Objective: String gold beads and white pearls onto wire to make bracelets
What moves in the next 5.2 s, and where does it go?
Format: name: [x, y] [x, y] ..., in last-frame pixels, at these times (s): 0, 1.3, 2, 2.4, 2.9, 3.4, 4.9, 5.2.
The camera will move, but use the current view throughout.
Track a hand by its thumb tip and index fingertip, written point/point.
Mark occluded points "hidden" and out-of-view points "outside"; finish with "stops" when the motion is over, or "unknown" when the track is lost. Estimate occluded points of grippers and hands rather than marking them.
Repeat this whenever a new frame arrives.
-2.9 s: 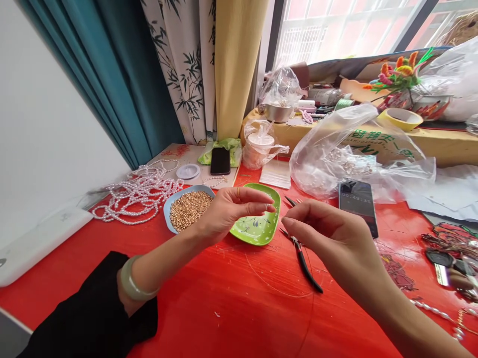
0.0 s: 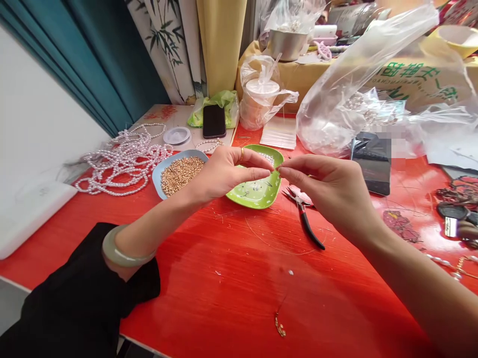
white pearl: [291, 272] [279, 279] hidden hidden hidden hidden hidden hidden
small gold bead: hidden hidden [255, 180] [259, 190] [262, 195] [260, 192] hidden hidden
left hand: [272, 173]/[272, 169] [204, 177]/[206, 182] [260, 181]/[254, 176] [262, 195]/[258, 184] [265, 198]/[261, 191] [263, 187]/[266, 168] [275, 165]/[272, 156] [277, 169]/[274, 162]
right hand: [281, 168]/[275, 174] [275, 171]/[271, 176] [267, 201]/[274, 232] [270, 203]/[277, 236] [267, 204]/[276, 233] [265, 193]/[263, 212] [284, 177]/[280, 194] [286, 190]/[285, 214]

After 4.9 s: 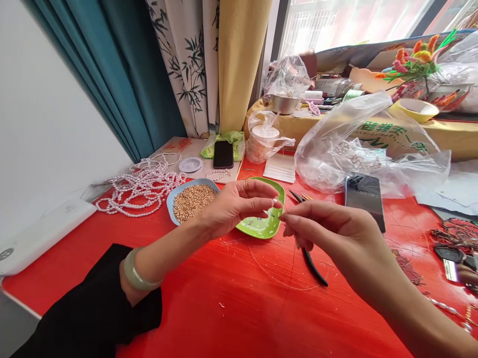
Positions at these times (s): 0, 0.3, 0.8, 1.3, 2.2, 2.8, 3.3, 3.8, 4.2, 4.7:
thin beading wire: [290, 284] [295, 288] [293, 287] [291, 286] [285, 286] hidden hidden hidden [270, 237] [270, 245]
white pearl: [281, 205] [282, 207] [281, 208] [280, 208] hidden hidden hidden hidden [268, 271] [268, 268]
left hand: [278, 204]/[275, 195] [279, 207]/[277, 201] [280, 209]/[278, 202] [279, 209]/[277, 202] [286, 219]/[280, 213] [294, 218]/[282, 213] [291, 218]/[279, 213] [258, 189]/[256, 186] [239, 183]/[241, 186] [243, 197]/[246, 200]
right hand: [285, 214]/[282, 228] [287, 225]/[287, 246] [284, 223]/[285, 242] [282, 224]/[285, 243] [280, 224]/[278, 235] [269, 218]/[262, 211] [272, 217]/[266, 210] [271, 205]/[263, 203] [275, 173]/[272, 181] [275, 177]/[273, 185]

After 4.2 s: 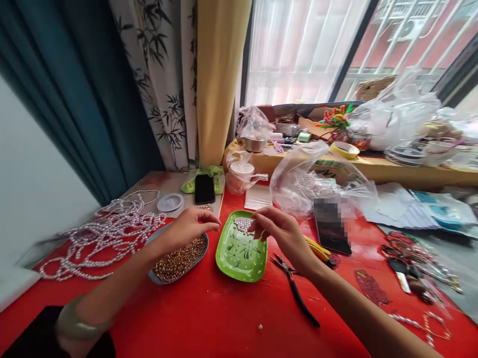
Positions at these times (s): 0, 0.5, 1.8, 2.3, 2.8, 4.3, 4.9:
thin beading wire: [258, 283] [258, 292] [242, 301] [249, 300] [249, 303] [248, 302] [248, 306]
small gold bead: hidden hidden hidden hidden hidden [228, 238] [233, 249]
left hand: [222, 224]/[224, 226] [227, 237]/[229, 239] [199, 234]/[204, 237] [221, 243]/[222, 252] unknown
right hand: [254, 214]/[252, 221] [255, 216]/[254, 223] [251, 219]/[251, 226] [250, 219]/[251, 226] [248, 221]/[248, 228] [236, 261]/[241, 277] [237, 259]/[240, 276]

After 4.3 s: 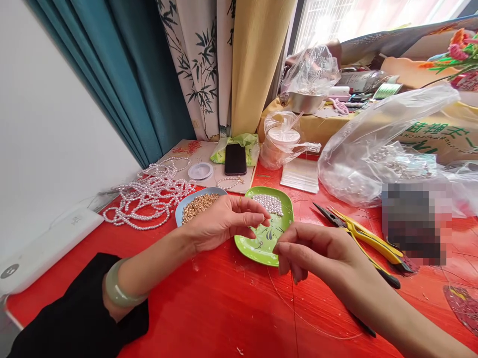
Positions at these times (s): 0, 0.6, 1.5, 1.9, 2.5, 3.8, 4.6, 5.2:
thin beading wire: [294, 303] [293, 307] [285, 300] [283, 302] [285, 305] [300, 303] [290, 298] [290, 301]
small gold bead: [267, 218] [273, 231] [270, 219] hidden hidden hidden hidden hidden
left hand: [269, 220]/[266, 219] [277, 233]/[276, 231] [273, 223]/[271, 222] [262, 203]/[266, 202] [268, 214]/[272, 219] [290, 208]/[285, 198] [295, 209]/[290, 203] [290, 203]/[286, 200]
right hand: [277, 247]/[283, 269] [277, 245]/[281, 266] [271, 235]/[266, 231] [282, 212]/[280, 220] [284, 211]/[284, 220] [290, 219]/[300, 239] [286, 215]/[284, 226] [284, 215]/[279, 222]

